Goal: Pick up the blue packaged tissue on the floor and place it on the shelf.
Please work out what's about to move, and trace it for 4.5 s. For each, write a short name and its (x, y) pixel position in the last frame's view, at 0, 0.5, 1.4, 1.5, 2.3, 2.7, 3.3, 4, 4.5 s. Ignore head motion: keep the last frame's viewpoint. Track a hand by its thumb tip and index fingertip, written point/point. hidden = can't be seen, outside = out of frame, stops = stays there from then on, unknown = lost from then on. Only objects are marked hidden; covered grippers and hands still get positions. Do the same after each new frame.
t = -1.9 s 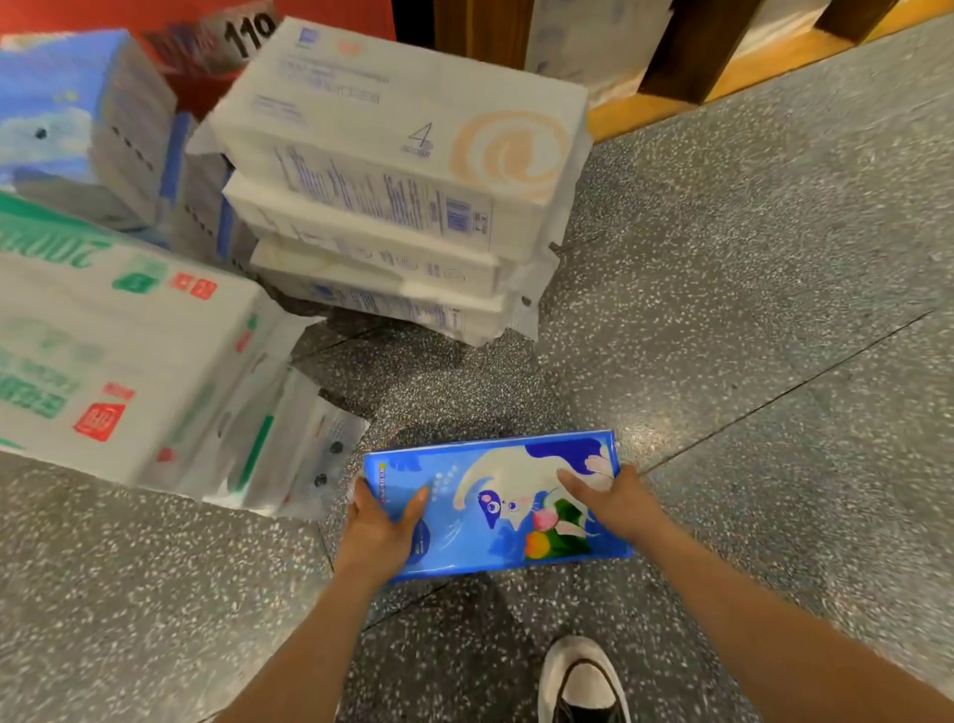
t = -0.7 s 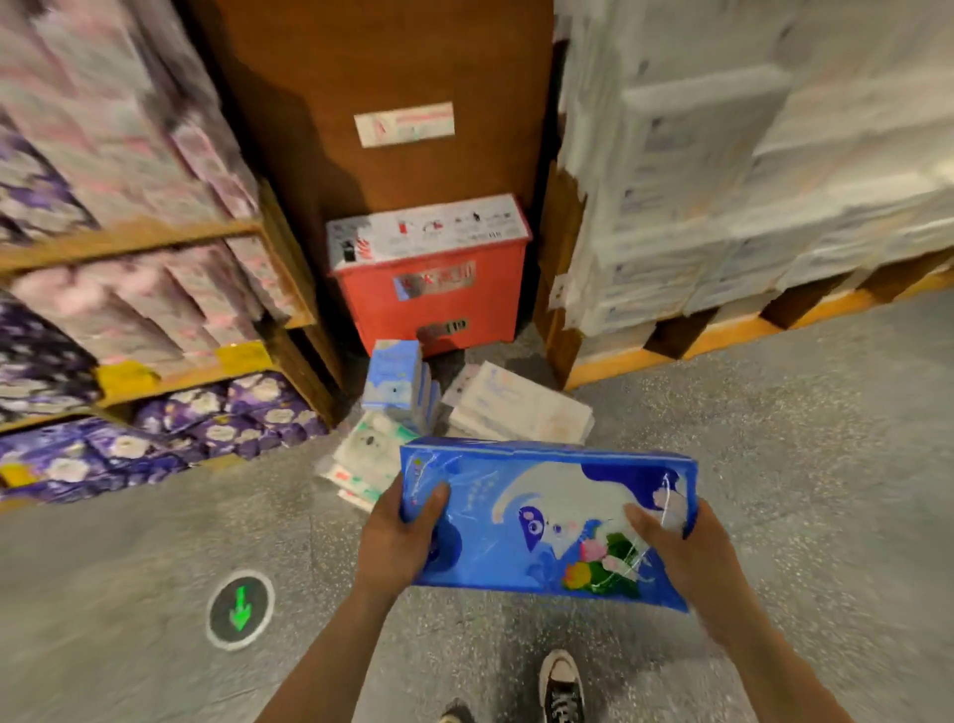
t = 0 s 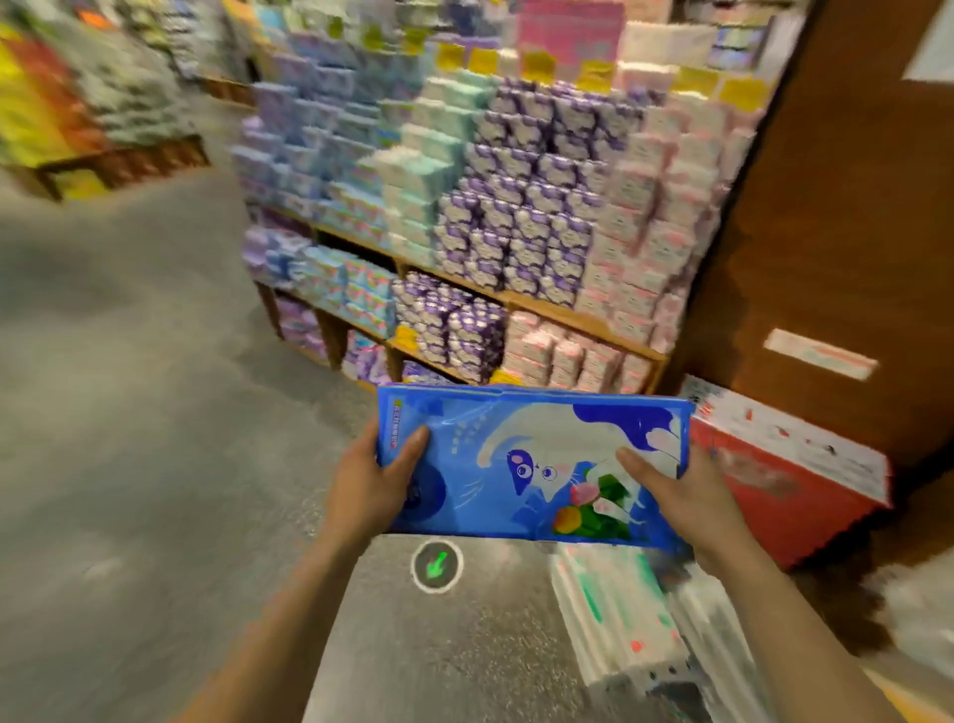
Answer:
blue tissue pack with cat print: (534, 467) outside outside hidden hidden hidden hidden hidden hidden
left hand: (421, 427)/(410, 435) outside unknown
right hand: (622, 453)/(628, 438) outside outside outside unknown

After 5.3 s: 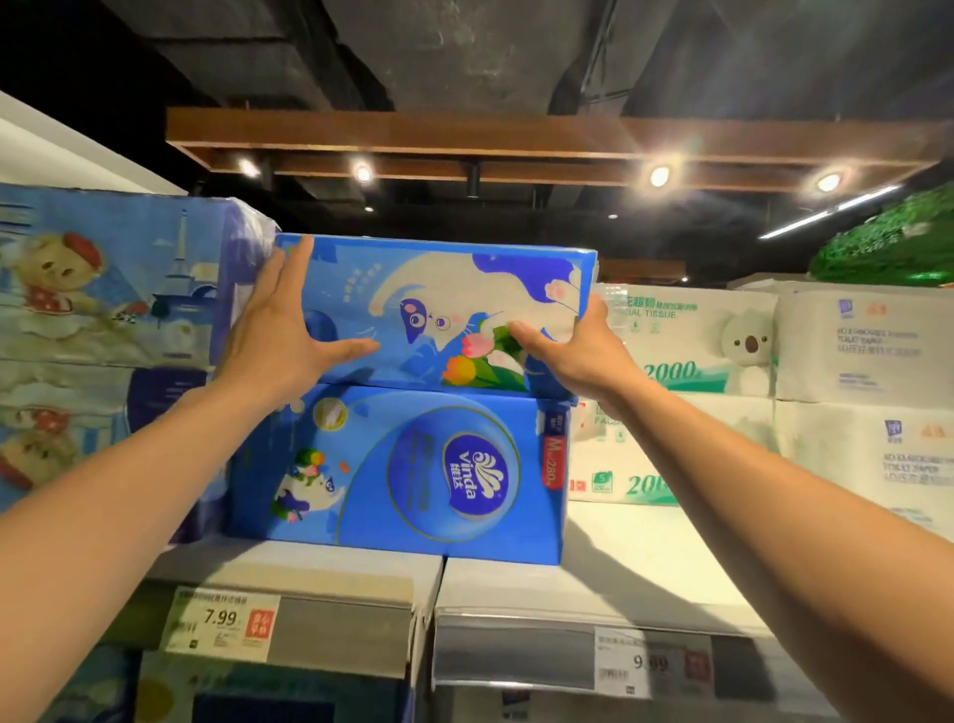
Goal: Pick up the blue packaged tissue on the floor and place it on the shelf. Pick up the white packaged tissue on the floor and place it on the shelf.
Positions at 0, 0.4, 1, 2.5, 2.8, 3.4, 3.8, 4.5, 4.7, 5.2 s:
blue tissue pack with cat print: (432, 316) (605, 378) stops
left hand: (371, 344)/(303, 236) (502, 452)/(465, 338) unknown
right hand: (496, 320)/(562, 311) (604, 395)/(634, 372) outside unknown

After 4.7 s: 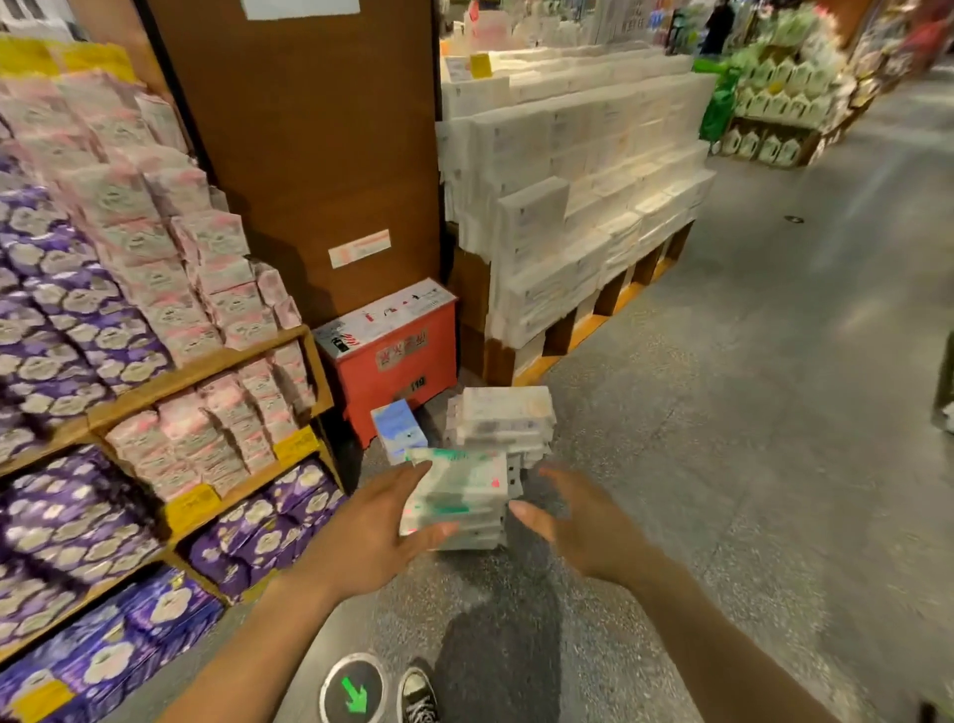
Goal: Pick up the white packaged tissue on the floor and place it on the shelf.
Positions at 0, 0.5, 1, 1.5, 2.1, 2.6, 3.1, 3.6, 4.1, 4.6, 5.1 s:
white and green koala tissue pack: (459, 477) (459, 477) (459, 472) (455, 478) (431, 409) (381, 321) (118, 470) hidden hidden hidden hidden
left hand: (450, 524)/(428, 462) (448, 386)/(439, 375) (437, 458)/(424, 443) (424, 464)/(405, 458) (382, 396)/(375, 399) (280, 307)/(284, 311) outside unknown
right hand: (521, 502)/(525, 471) (484, 397)/(496, 389) (488, 458)/(506, 450) (481, 468)/(488, 475) (470, 386)/(479, 387) (445, 284)/(444, 278) (217, 352)/(198, 340) unknown

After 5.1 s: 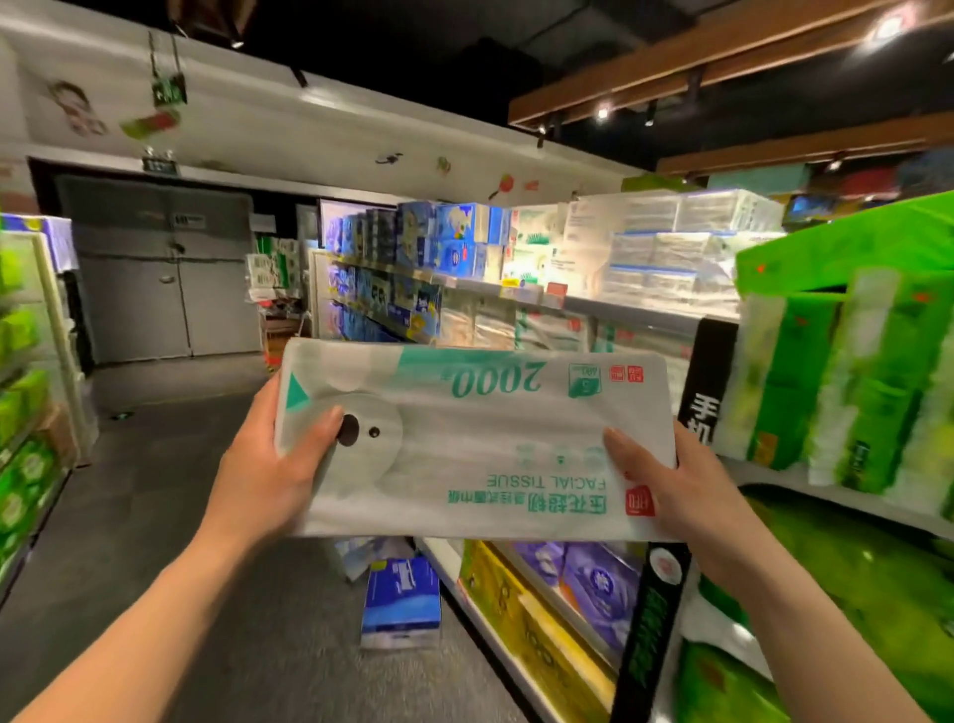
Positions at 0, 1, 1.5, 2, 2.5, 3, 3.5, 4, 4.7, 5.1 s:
white and green koala tissue pack: (477, 440) (442, 281) (465, 258) (484, 249) (490, 260) (501, 261) (503, 260) (470, 254) hidden hidden
left hand: (344, 404)/(312, 369) (405, 273)/(391, 268) (438, 254)/(432, 249) (462, 245)/(461, 241) (475, 257)/(466, 253) (489, 259)/(480, 256) (492, 260)/(487, 258) (469, 266)/(470, 264) (429, 327)/(461, 329) (389, 426)/(436, 425)
right hand: (607, 433)/(604, 422) (470, 283)/(493, 271) (480, 257)/(508, 251) (498, 250)/(524, 241) (500, 262)/(531, 256) (517, 264)/(537, 261) (524, 259)/(535, 257) (483, 256)/(494, 265) (440, 333)/(460, 338) (376, 434)/(393, 456)

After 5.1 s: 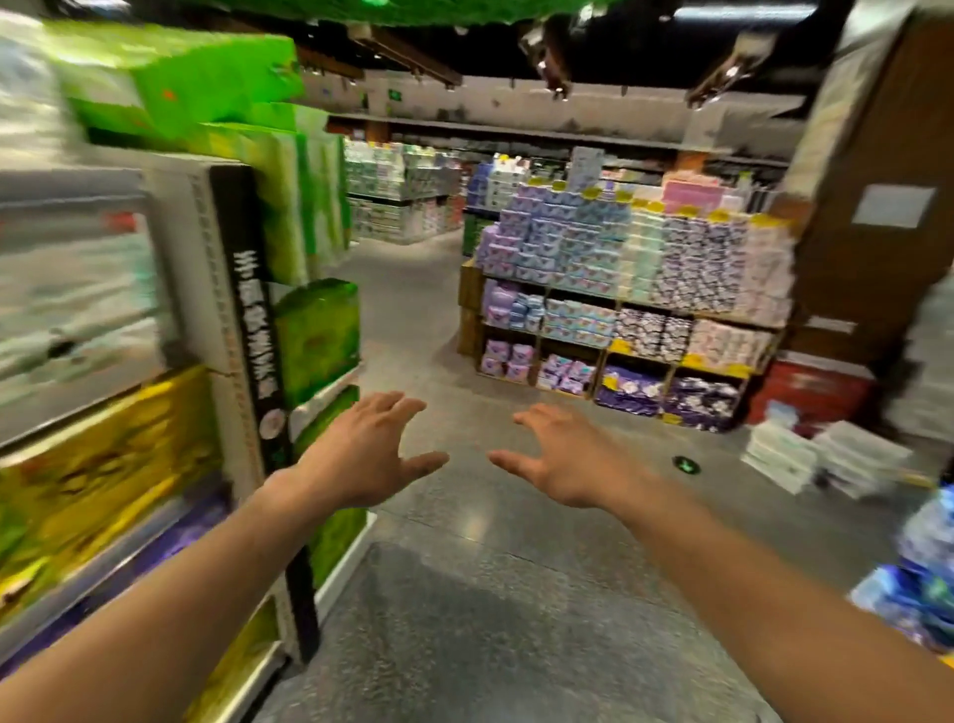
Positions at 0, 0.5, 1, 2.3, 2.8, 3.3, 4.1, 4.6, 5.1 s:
white and green koala tissue pack: (784, 443) (784, 443) (784, 443) (784, 443) (784, 443) (793, 445) (825, 409) (884, 333) (901, 314)
left hand: (453, 453)/(426, 396) (633, 384)/(608, 369) (741, 360)/(730, 358) (824, 334)/(819, 339) (810, 394)/(810, 392) (782, 432)/(779, 425) (807, 390)/(804, 389) (868, 318)/(868, 318) (897, 301)/(905, 301)
right hand: (487, 450)/(510, 409) (657, 397)/(677, 398) (772, 377)/(790, 388) (847, 343)/(851, 349) (829, 395)/(833, 407) (811, 450)/(823, 456) (848, 407)/(856, 416) (909, 329)/(915, 332) (914, 312)/(918, 318)

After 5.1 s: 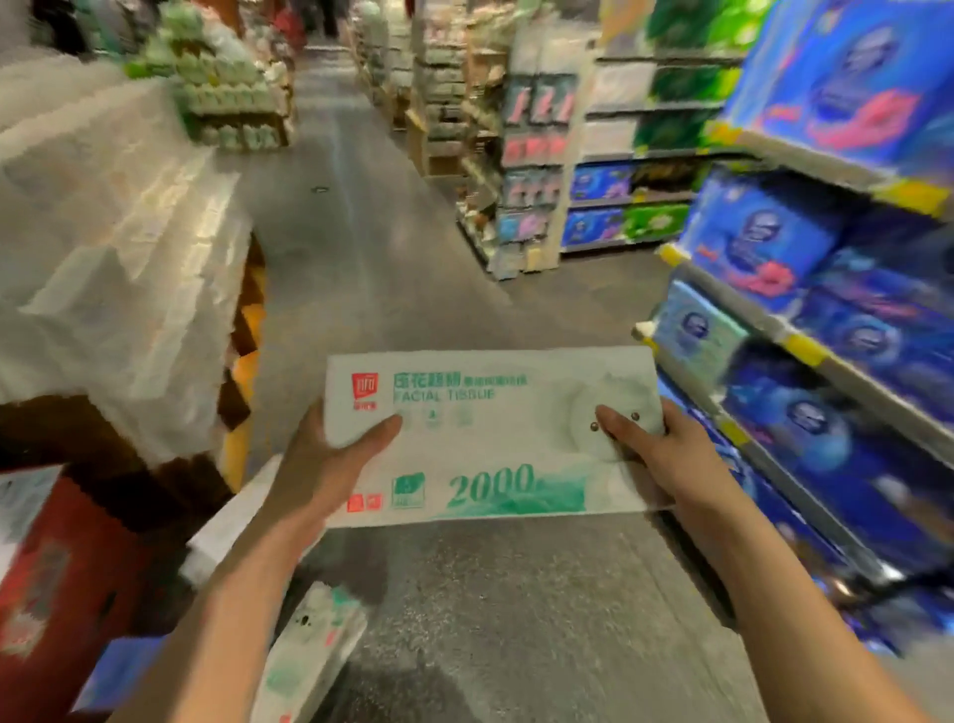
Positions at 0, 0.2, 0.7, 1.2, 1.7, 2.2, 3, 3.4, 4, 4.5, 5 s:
white and green koala tissue pack: (495, 435) (704, 494) outside outside hidden hidden hidden hidden hidden hidden hidden
left hand: (398, 421)/(389, 398) (598, 453)/(593, 429) outside outside unknown
right hand: (601, 413)/(605, 410) (847, 503)/(853, 506) outside unknown

